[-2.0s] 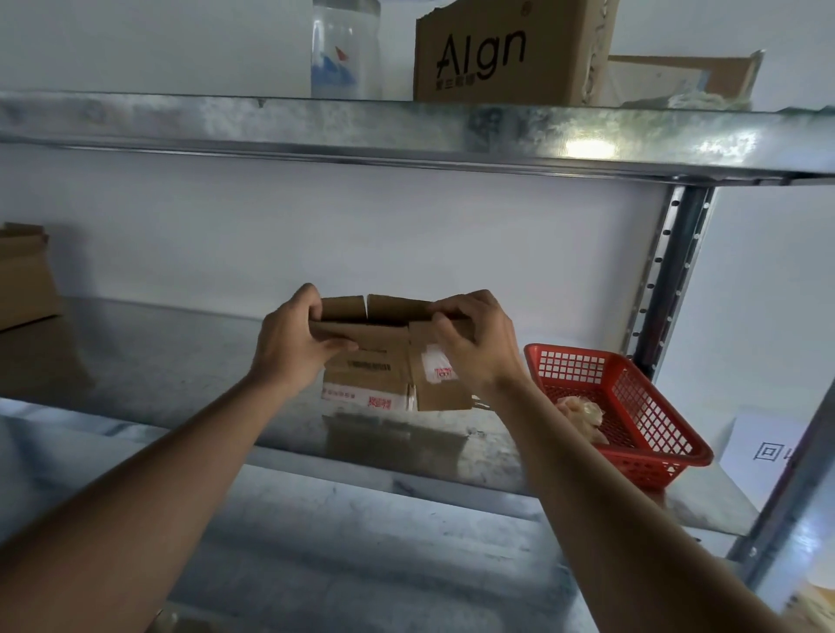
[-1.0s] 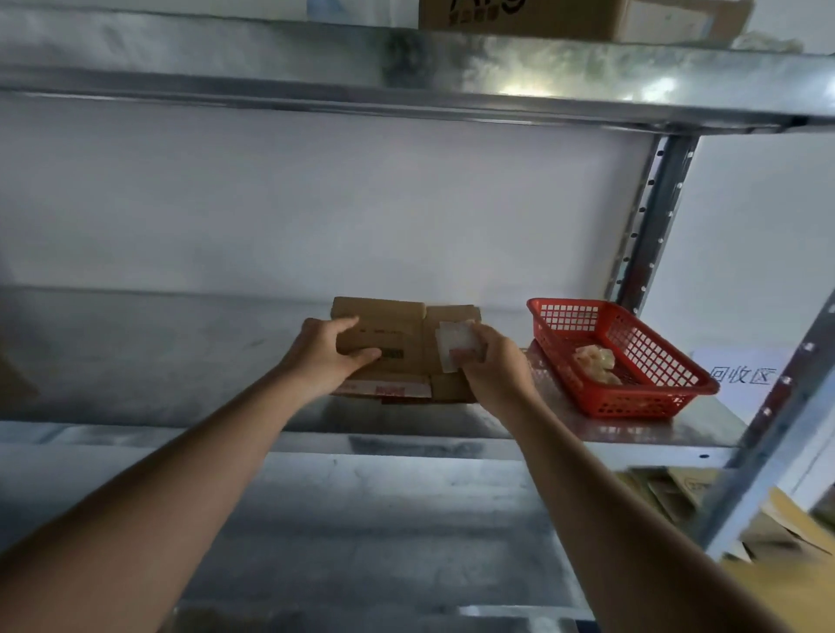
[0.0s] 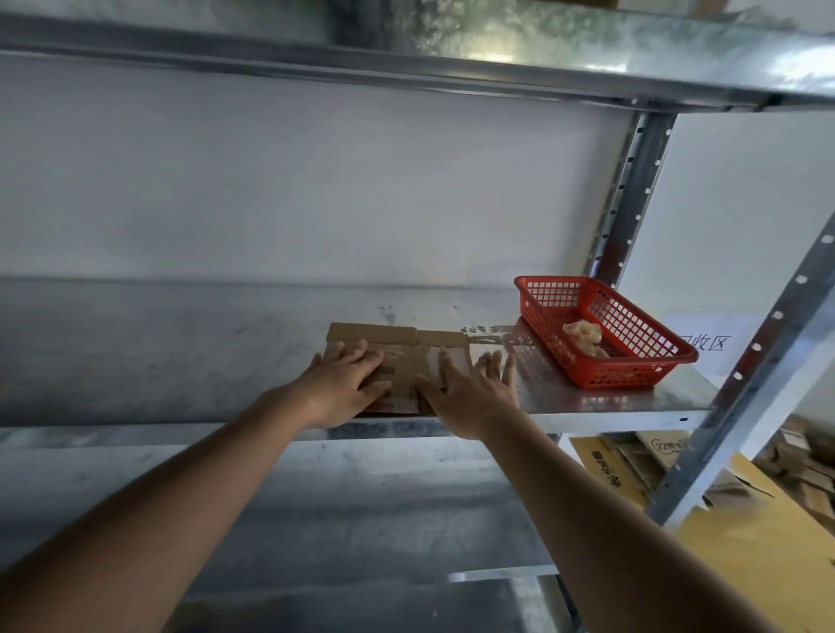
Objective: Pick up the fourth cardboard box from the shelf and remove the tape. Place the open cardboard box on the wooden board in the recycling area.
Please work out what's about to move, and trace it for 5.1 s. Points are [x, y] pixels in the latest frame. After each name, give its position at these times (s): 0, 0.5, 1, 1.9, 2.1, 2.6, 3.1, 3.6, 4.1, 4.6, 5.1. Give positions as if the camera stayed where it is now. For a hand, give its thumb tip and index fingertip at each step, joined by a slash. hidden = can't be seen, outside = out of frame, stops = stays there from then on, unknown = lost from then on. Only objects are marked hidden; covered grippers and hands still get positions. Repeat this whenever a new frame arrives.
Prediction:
flattened cardboard box with barcode and white-red labels: [399, 367] [415, 389] [594, 441] outside outside [784, 460] [707, 441] [689, 452] [690, 452] [712, 433] [712, 433]
left hand: [387, 381]/[379, 347] [386, 406]/[364, 358] [540, 470]/[508, 367] outside outside/[803, 498] [763, 475]/[724, 436] [703, 460]/[672, 432] [688, 473]/[682, 450] [689, 471]/[680, 450] [719, 454]/[702, 438] [776, 438]/[743, 423]
right hand: [418, 375]/[443, 345] [428, 402]/[471, 363] [649, 495]/[722, 436] outside outside [819, 486]/[829, 460] [730, 459]/[726, 434] [708, 474]/[688, 454] [715, 473]/[692, 457] [727, 442]/[707, 433] [790, 432]/[763, 418]

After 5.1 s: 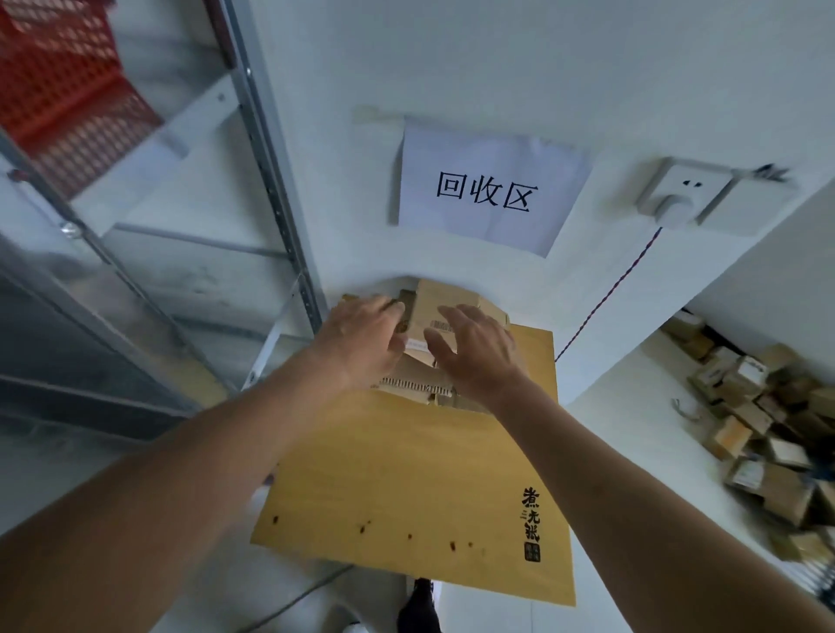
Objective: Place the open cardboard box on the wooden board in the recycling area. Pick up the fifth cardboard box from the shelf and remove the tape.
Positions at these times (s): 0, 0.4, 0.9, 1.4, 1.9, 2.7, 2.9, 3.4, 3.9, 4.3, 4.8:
left hand: [407, 333]/[400, 305] [273, 364]/[270, 296] outside unknown
right hand: [428, 329]/[441, 306] [288, 362]/[321, 303] outside unknown

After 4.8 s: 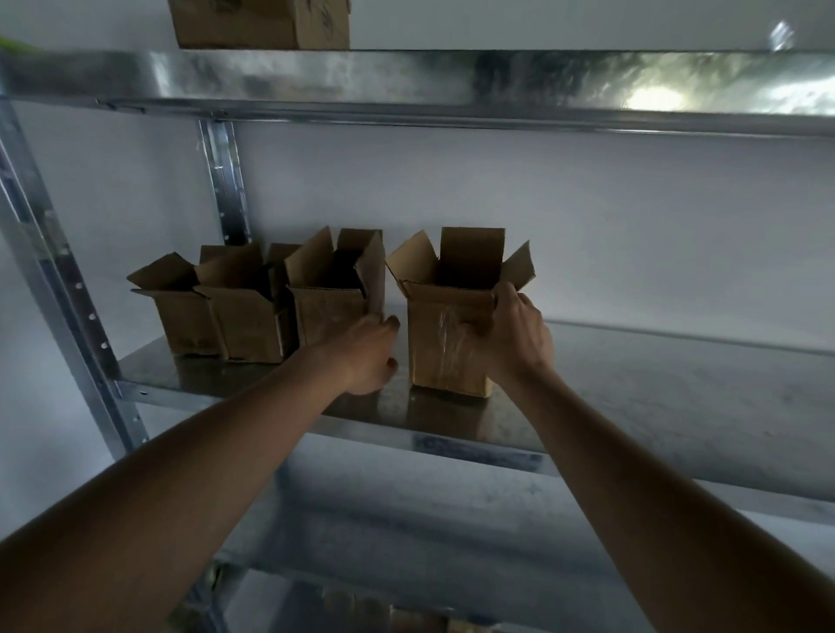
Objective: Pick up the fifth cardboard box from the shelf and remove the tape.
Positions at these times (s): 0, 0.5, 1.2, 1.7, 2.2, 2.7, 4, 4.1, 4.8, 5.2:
small open brown cardboard box: [457, 317] [553, 323] outside outside outside outside outside outside outside outside
left hand: [397, 356]/[396, 325] [489, 354]/[483, 316] [804, 413]/[773, 365] outside outside outside outside outside outside outside
right hand: [464, 315]/[487, 298] [584, 323]/[606, 302] outside outside outside outside outside outside outside outside

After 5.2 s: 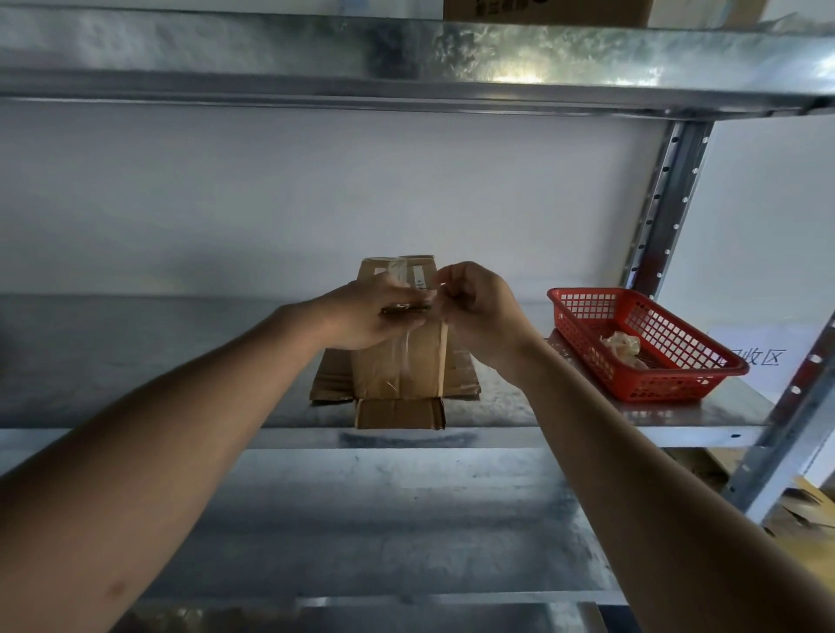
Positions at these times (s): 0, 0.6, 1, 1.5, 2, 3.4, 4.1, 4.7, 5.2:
small open brown cardboard box: [398, 346] [390, 351] [381, 341] [382, 338] [382, 343] [387, 344] [386, 348] [380, 352] [380, 350]
left hand: [427, 315]/[435, 321] [413, 290]/[430, 290] [409, 284]/[437, 290] [418, 285]/[439, 286] [419, 282]/[438, 285] [422, 282]/[442, 281] [420, 286]/[441, 283] [419, 285]/[433, 278] [417, 284]/[434, 275]
right hand: [440, 301]/[435, 287] [436, 321]/[442, 308] [446, 302]/[444, 301] [442, 294]/[445, 304] [443, 293]/[466, 304] [445, 309]/[459, 291] [432, 304]/[429, 322] [450, 309]/[452, 307] [445, 293]/[440, 299]

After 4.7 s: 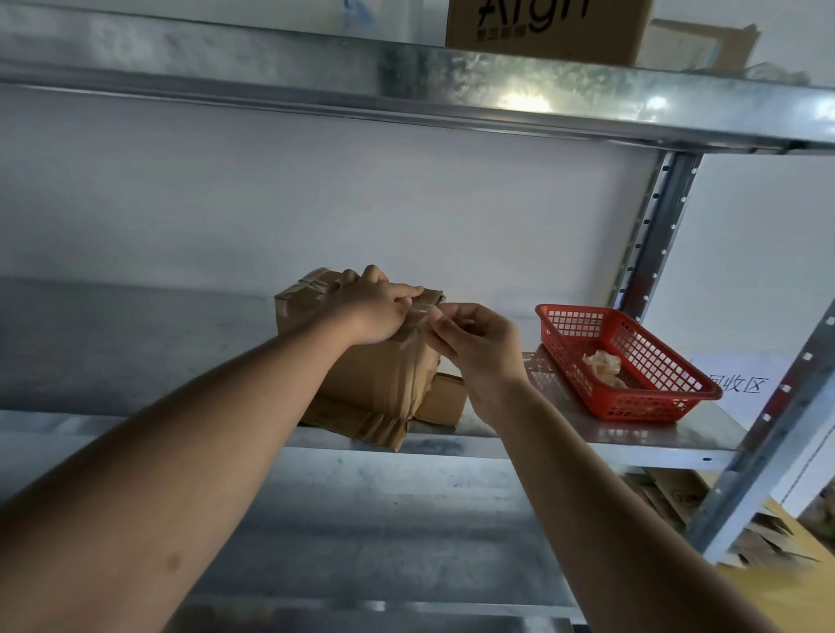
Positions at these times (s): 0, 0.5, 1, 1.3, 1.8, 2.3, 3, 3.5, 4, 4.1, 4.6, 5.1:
small open brown cardboard box: [365, 355] [365, 353] [371, 352] [383, 350] [404, 345] [446, 345] [469, 341] [469, 340] [467, 341] [466, 341] [467, 341] [461, 345]
small scrap of clear tape: hidden [423, 315] [440, 324] [438, 316] [484, 304] [558, 307] [574, 359] [579, 347] [578, 347] hidden hidden hidden
left hand: [407, 292]/[422, 286] [406, 291]/[424, 283] [411, 291]/[426, 281] [422, 285]/[436, 277] [446, 282]/[454, 279] [489, 283]/[490, 281] [515, 288]/[509, 281] [517, 290]/[509, 282] [516, 291]/[507, 285] [516, 291]/[507, 285] [518, 291]/[510, 285] [483, 290]/[484, 298]
right hand: [434, 317]/[436, 315] [430, 301]/[425, 307] [423, 332]/[427, 310] [445, 319]/[438, 311] [495, 303]/[490, 304] [563, 305]/[562, 307] [582, 364]/[591, 366] [578, 347]/[588, 345] [594, 357]/[579, 348] [598, 344]/[579, 337] [590, 321]/[589, 313] [522, 322]/[515, 305]

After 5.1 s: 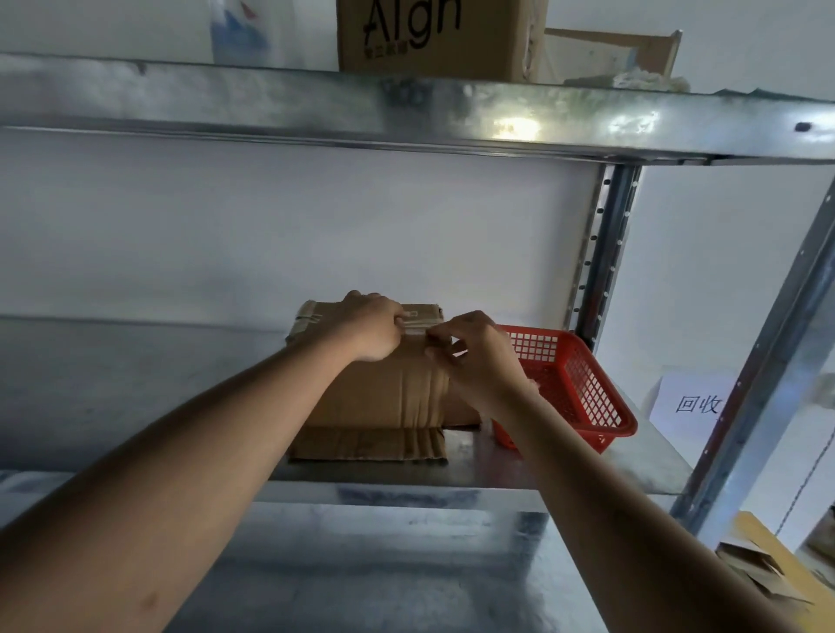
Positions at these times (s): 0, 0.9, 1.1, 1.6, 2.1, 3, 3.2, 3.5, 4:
small open brown cardboard box: [370, 378] [264, 391] [265, 391] [254, 398] [256, 400] [259, 397] [247, 398] [248, 398] [260, 397]
left hand: [396, 318]/[403, 326] [268, 327]/[276, 332] [271, 328]/[274, 339] [257, 327]/[273, 342] [262, 323]/[282, 333] [265, 323]/[289, 332] [262, 336]/[288, 334] [271, 340]/[290, 339] [270, 338]/[296, 329]
right hand: [431, 353]/[426, 334] [286, 320]/[294, 328] [229, 368]/[242, 345] [218, 364]/[205, 348] [223, 347]/[219, 356] [220, 346]/[230, 346] [241, 342]/[262, 348] [211, 362]/[224, 354] [255, 364]/[255, 380]

